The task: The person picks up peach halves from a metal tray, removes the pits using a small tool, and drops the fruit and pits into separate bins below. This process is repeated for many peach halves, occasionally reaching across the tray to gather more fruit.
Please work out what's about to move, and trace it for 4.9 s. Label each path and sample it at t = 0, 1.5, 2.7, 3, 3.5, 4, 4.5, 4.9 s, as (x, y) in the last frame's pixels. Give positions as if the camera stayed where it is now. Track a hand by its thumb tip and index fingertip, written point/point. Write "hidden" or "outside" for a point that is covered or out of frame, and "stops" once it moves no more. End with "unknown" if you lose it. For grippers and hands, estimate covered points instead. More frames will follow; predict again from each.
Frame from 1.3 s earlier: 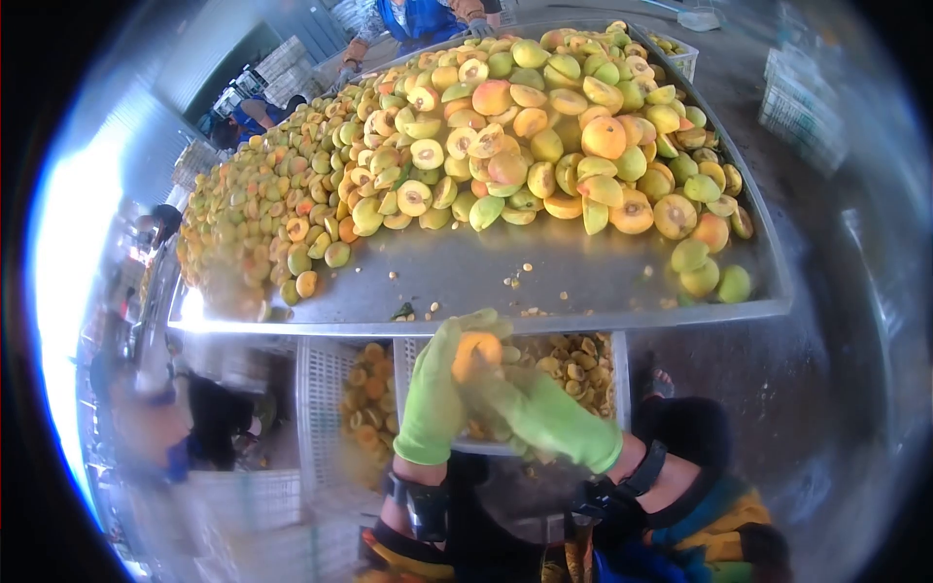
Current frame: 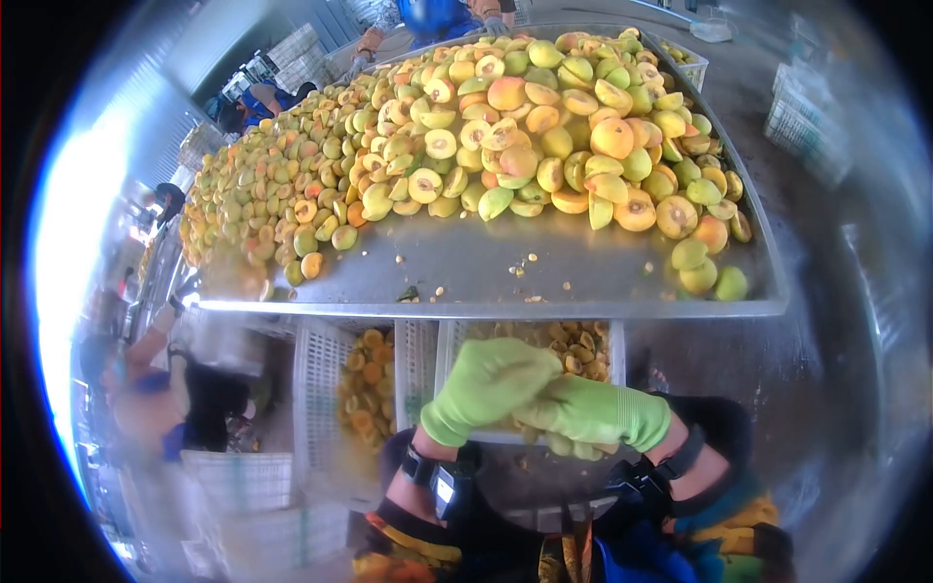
small metal pitting tool: hidden (560, 342) (483, 349) hidden hidden hidden hidden hidden
yellow-green peach half: hidden (532, 317) (469, 337) (473, 352) (435, 353) (403, 353) (375, 352) hidden
left hand: (542, 371)/(551, 366) (517, 294)/(534, 287) (445, 332)/(460, 312) (462, 325)/(485, 314) (525, 367)/(536, 371) (547, 390)/(558, 379) (345, 330)/(369, 318) (492, 201)/(483, 156)
right hand: (517, 401)/(531, 439) (562, 363)/(578, 362) (472, 378)/(483, 373) (473, 362)/(495, 421) (498, 394)/(519, 436) (524, 417)/(539, 456) (545, 408)/(542, 403) (573, 403)/(575, 398)

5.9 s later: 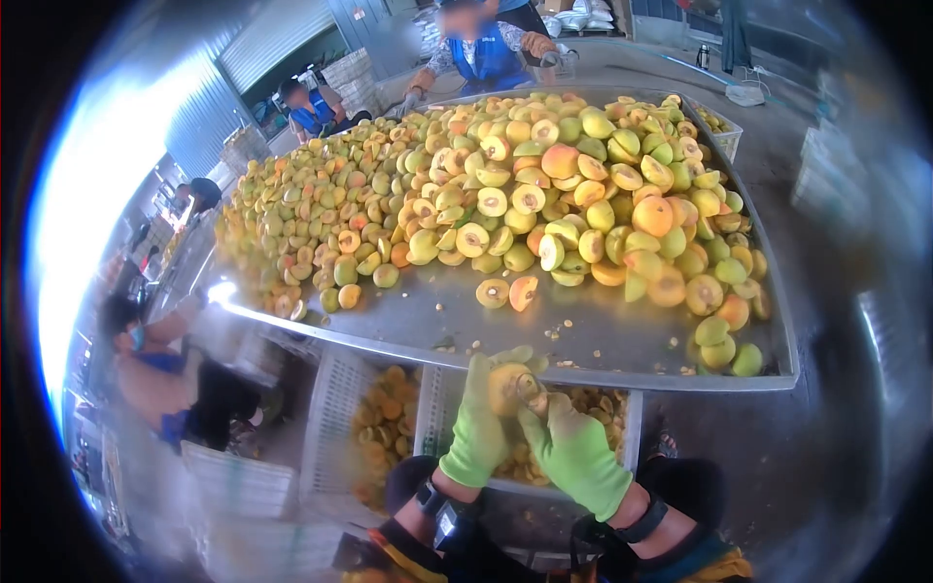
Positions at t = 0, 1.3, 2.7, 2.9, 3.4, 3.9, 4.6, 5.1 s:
small metal pitting tool: (531, 394) hidden (505, 390) hidden hidden hidden (543, 379) (506, 383)
orange-pink peach half: (522, 293) (522, 293) (500, 380) (500, 378) hidden hidden hidden hidden
small yellow peach half: (493, 293) (493, 293) (493, 293) (493, 293) (493, 293) (493, 293) (531, 360) (500, 373)
left hand: (472, 356)/(524, 355) (419, 385)/(417, 370) (468, 354)/(501, 349) (471, 353)/(503, 346) (526, 394)/(537, 396) (348, 375)/(323, 354) (535, 344)/(541, 341) (469, 337)/(510, 345)
right hand: (523, 412)/(543, 414) (561, 474)/(554, 459) (498, 415)/(511, 417) (496, 400)/(493, 422) (522, 450)/(526, 486) (568, 454)/(564, 448) (540, 397)/(554, 401) (503, 415)/(511, 406)

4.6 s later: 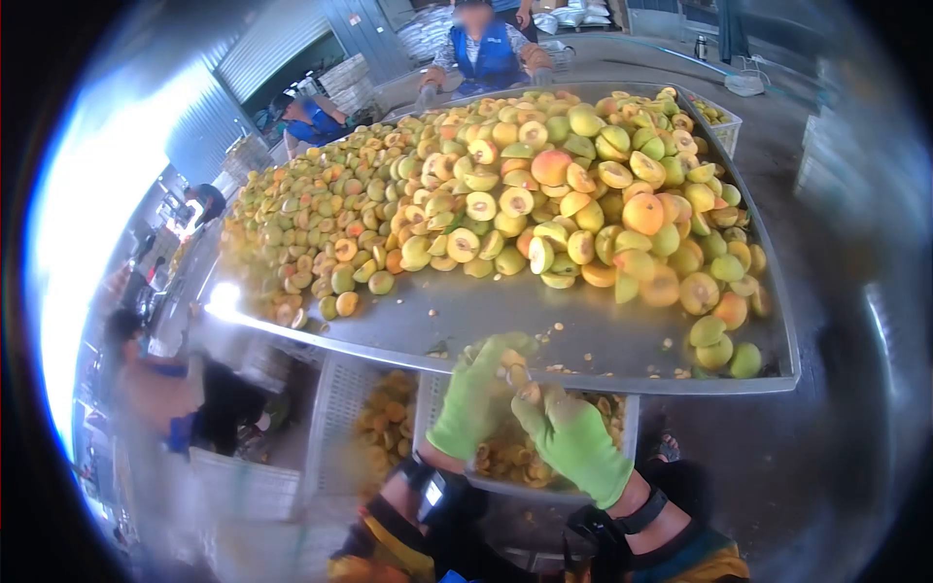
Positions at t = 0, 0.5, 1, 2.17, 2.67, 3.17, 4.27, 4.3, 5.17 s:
small metal pitting tool: (523, 386) (488, 390) (479, 388) hidden hidden hidden (524, 396) (521, 395) hidden
small yellow peach half: (512, 367) (482, 380) (468, 379) (485, 387) hidden hidden hidden hidden hidden
pale yellow-green peach half: (541, 255) (541, 255) (541, 255) (541, 255) (541, 255) (541, 255) (503, 383) (501, 384) (480, 397)
left hand: (514, 351)/(523, 347) (448, 345)/(490, 352) (432, 348)/(476, 351) (469, 349)/(503, 364) (506, 379)/(520, 392) (320, 356)/(299, 348) (487, 363)/(517, 348) (477, 363)/(511, 348) (471, 355)/(504, 373)
right hand: (519, 404)/(536, 408) (485, 421)/(493, 413) (482, 419)/(482, 399) (480, 405)/(484, 450) (510, 424)/(490, 456) (550, 453)/(547, 448) (522, 417)/(537, 404) (517, 418)/(533, 404) (476, 417)/(485, 454)

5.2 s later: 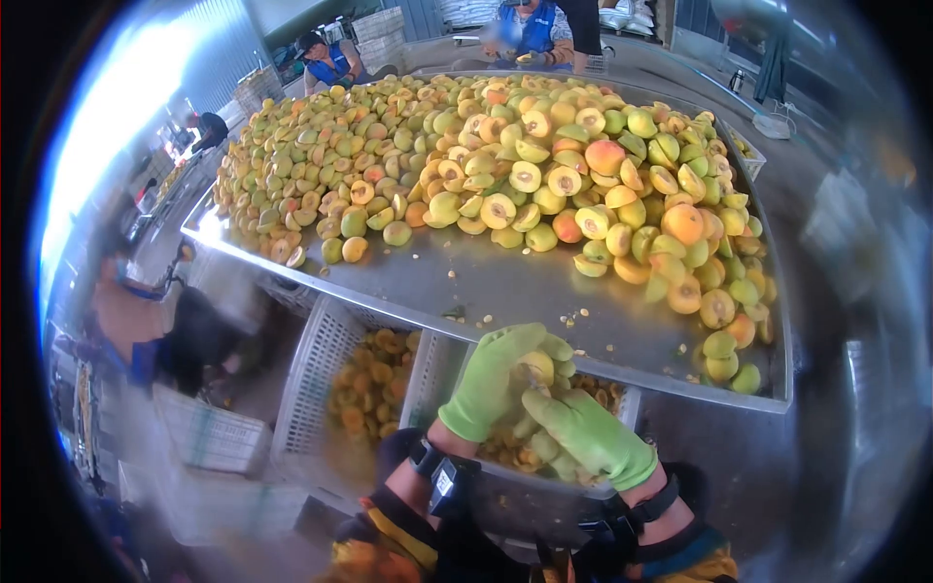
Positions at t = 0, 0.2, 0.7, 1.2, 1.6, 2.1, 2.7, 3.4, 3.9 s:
pale yellow-green peach half: (534, 370) (536, 366) (540, 357) (342, 377) hidden hidden hidden hidden hidden
large yellow peach half: (497, 210) (497, 210) (497, 210) (497, 210) (501, 236) (506, 276) (527, 358) (514, 360) (527, 379)
left hand: (533, 324)/(560, 348) (548, 336)/(567, 351) (540, 319)/(557, 334) (334, 348)/(349, 336) (501, 220)/(516, 190) (510, 270)/(511, 251) (507, 327)/(532, 332) (488, 323)/(515, 320) (518, 338)/(543, 351)
right hand: (533, 392)/(526, 432) (537, 395)/(531, 431) (545, 388)/(530, 435) (591, 425)/(599, 424) (566, 442)/(573, 429) (562, 413)/(569, 408) (527, 394)/(546, 398) (508, 392)/(520, 399) (533, 397)/(525, 437)

